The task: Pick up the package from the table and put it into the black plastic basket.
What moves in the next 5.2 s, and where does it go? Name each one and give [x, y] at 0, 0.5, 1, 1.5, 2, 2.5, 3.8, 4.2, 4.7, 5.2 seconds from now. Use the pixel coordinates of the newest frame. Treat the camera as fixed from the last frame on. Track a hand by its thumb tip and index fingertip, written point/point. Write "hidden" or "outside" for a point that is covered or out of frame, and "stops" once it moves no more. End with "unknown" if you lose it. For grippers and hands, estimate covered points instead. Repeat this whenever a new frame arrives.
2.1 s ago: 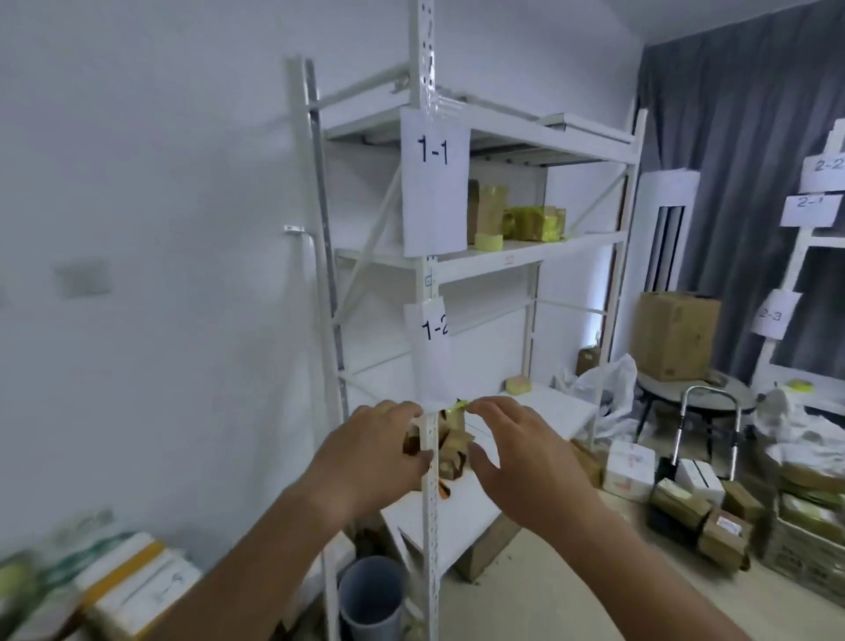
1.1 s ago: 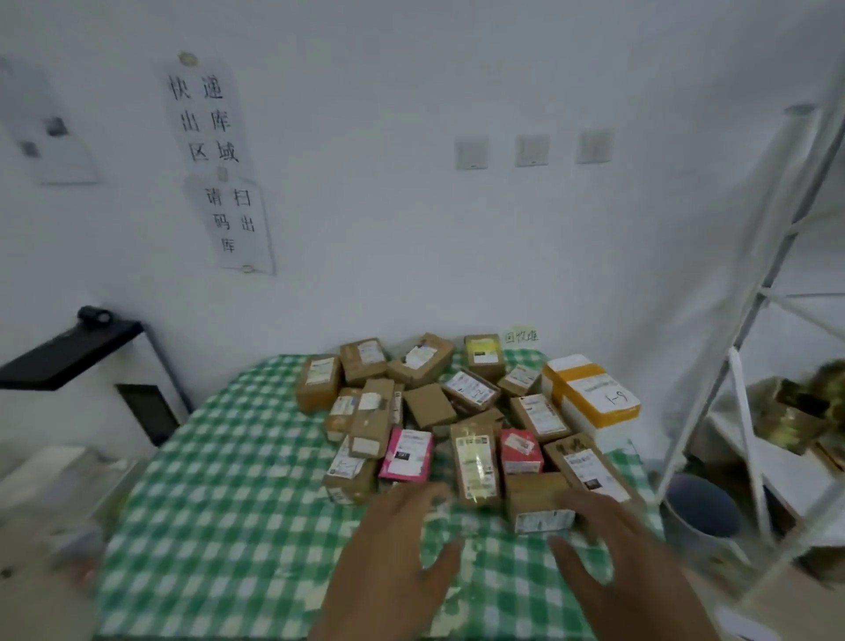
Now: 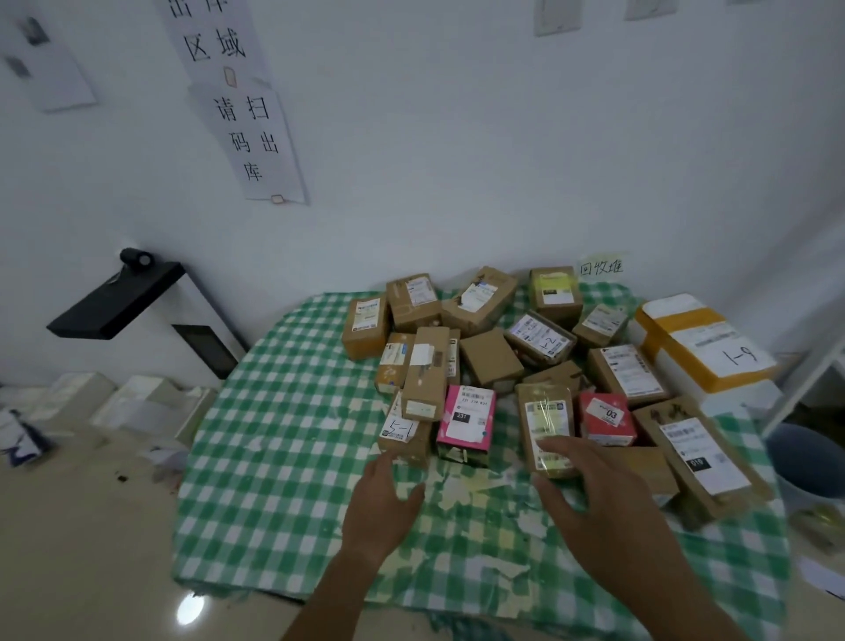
small brown box marked 5-1: [405, 428] [406, 418] [387, 422] [297, 374] [312, 228] [403, 157] hidden hidden hidden hidden
left hand: [421, 485]/[400, 451] [421, 427]/[390, 424] [389, 439]/[356, 412] [292, 410]/[240, 358] [288, 285]/[211, 210] [280, 185]/[328, 175] unknown
right hand: [532, 483]/[534, 444] [451, 422]/[459, 393] [406, 424]/[415, 399] [335, 385]/[341, 364] [291, 231]/[342, 213] [388, 159]/[426, 139] unknown

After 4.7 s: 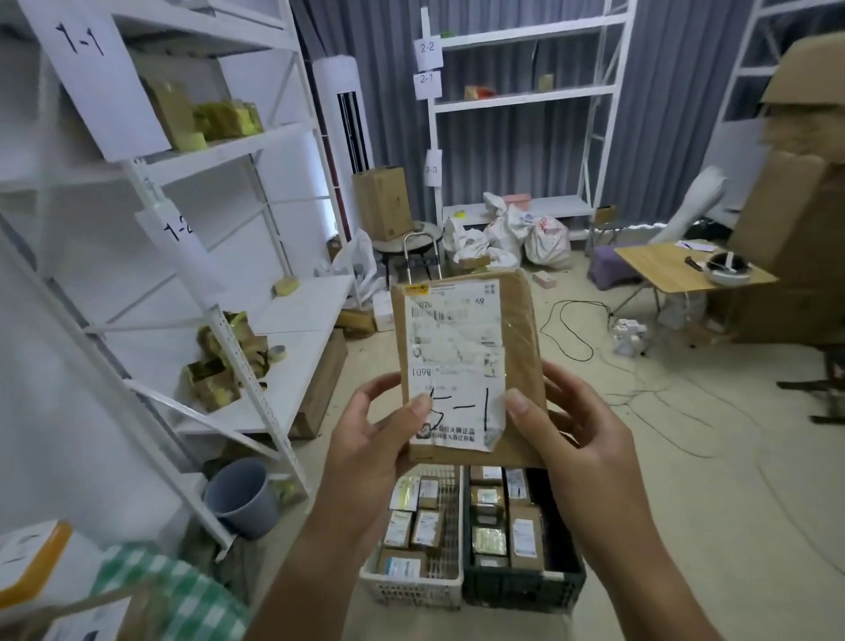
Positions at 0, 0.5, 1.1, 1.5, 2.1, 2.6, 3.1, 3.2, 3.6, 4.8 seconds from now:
small brown box marked 5-1: [469, 369] [439, 328] [509, 355] [548, 384] [518, 473] [509, 472] [521, 476] [519, 476] [515, 472] [491, 467]
left hand: [440, 403]/[408, 375] [393, 344]/[376, 338] [473, 369]/[468, 371] [524, 397]/[510, 399] [502, 481]/[500, 486] [495, 479]/[495, 482] [496, 482]/[496, 485] [499, 483]/[499, 486] [497, 485]/[497, 487] [466, 484]/[461, 479]
right hand: [520, 409]/[530, 356] [462, 342]/[454, 347] [522, 365]/[541, 358] [568, 392]/[575, 391] [521, 489]/[531, 486] [513, 487]/[513, 484] [524, 482]/[527, 486] [522, 481]/[525, 486] [522, 480]/[531, 486] [483, 490]/[483, 479]

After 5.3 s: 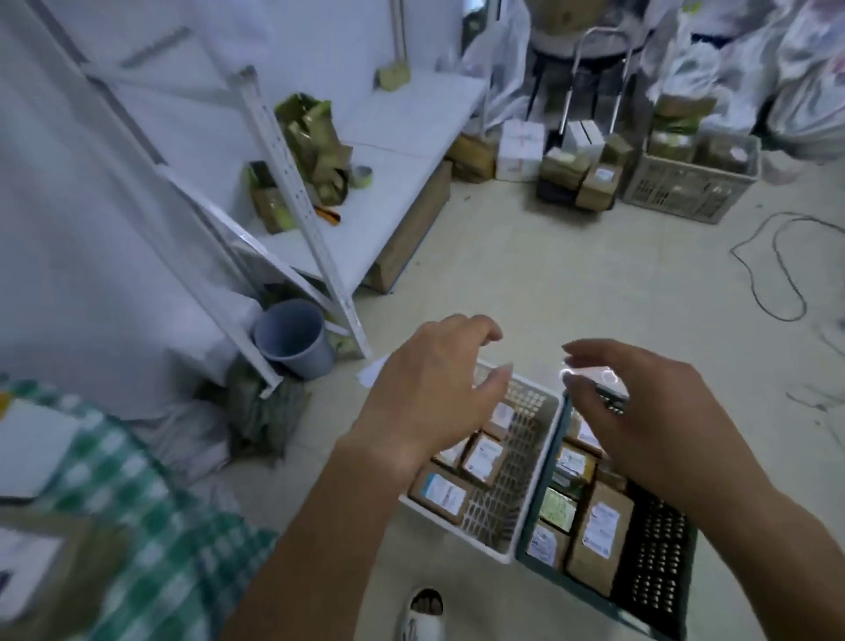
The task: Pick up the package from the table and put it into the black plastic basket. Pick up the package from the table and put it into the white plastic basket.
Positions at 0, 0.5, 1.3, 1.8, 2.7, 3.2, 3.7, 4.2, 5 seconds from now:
left hand: [510, 357]/[501, 328] outside unknown
right hand: [571, 376]/[565, 346] outside unknown

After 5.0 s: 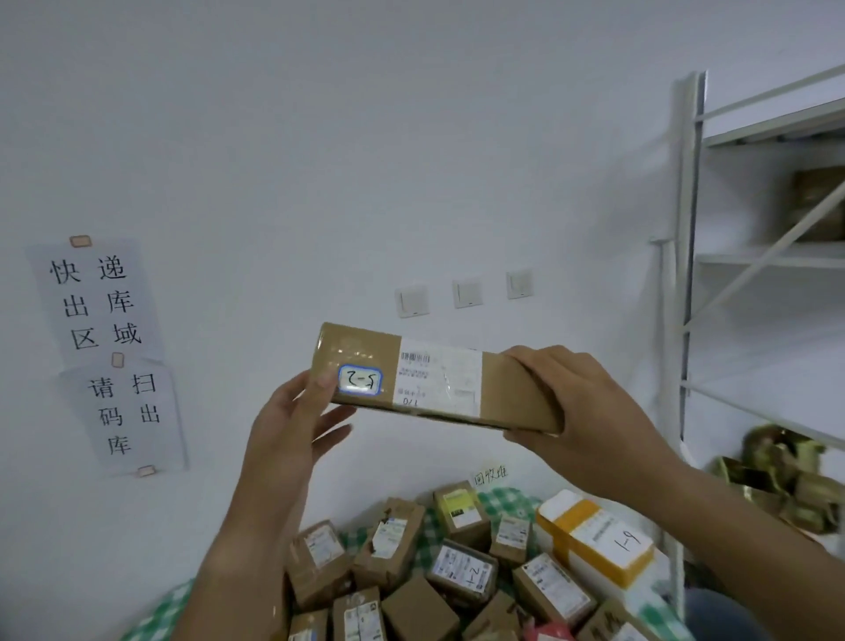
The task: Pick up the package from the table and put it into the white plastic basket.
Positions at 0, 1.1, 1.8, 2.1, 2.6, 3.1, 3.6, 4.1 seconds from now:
long brown box marked 5-2: [438, 379] [463, 397] [461, 451] [526, 466] outside hidden hidden outside
left hand: [330, 375]/[336, 368] [346, 413]/[335, 363] [356, 451]/[360, 413] [412, 460]/[420, 431] [742, 503]/[695, 435] outside unknown
right hand: [502, 431]/[504, 350] [529, 427]/[525, 342] [519, 458]/[521, 387] [579, 492]/[582, 413] outside unknown

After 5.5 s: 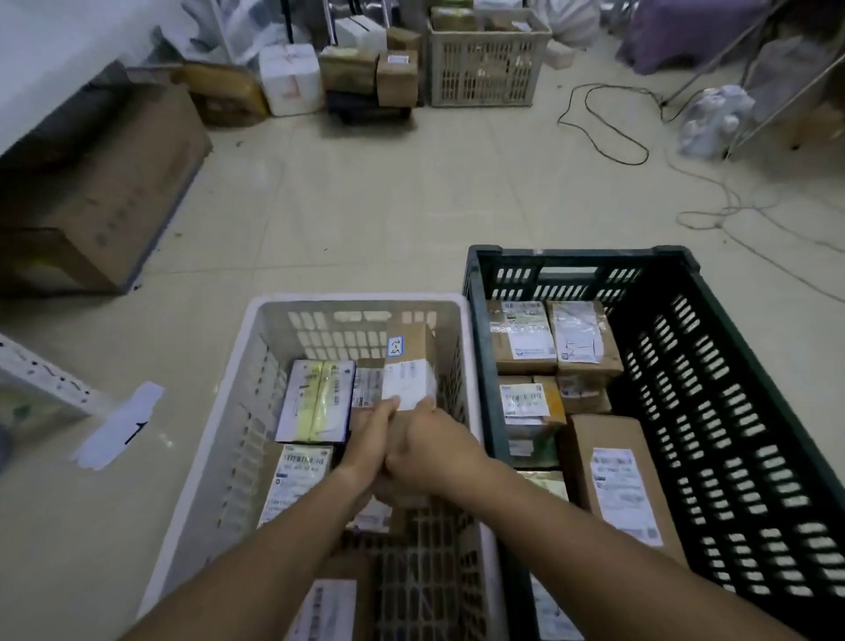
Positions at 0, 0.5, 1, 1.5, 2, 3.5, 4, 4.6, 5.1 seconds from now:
long brown box marked 5-2: [409, 397] [419, 425] [429, 437] [434, 425] [434, 426] [431, 433] stops
left hand: [400, 395]/[412, 409] [430, 421]/[420, 427] [447, 423]/[438, 418] [441, 409]/[427, 412] [449, 424]/[429, 417] [399, 526]/[408, 426] [407, 491]/[379, 415] [399, 509]/[383, 456] unknown
right hand: [395, 449]/[407, 399] [405, 468]/[407, 444] [441, 412]/[438, 391] [465, 406]/[474, 338] [464, 402]/[475, 336] [465, 402]/[473, 337] [465, 400]/[472, 337] [462, 407]/[473, 345] unknown

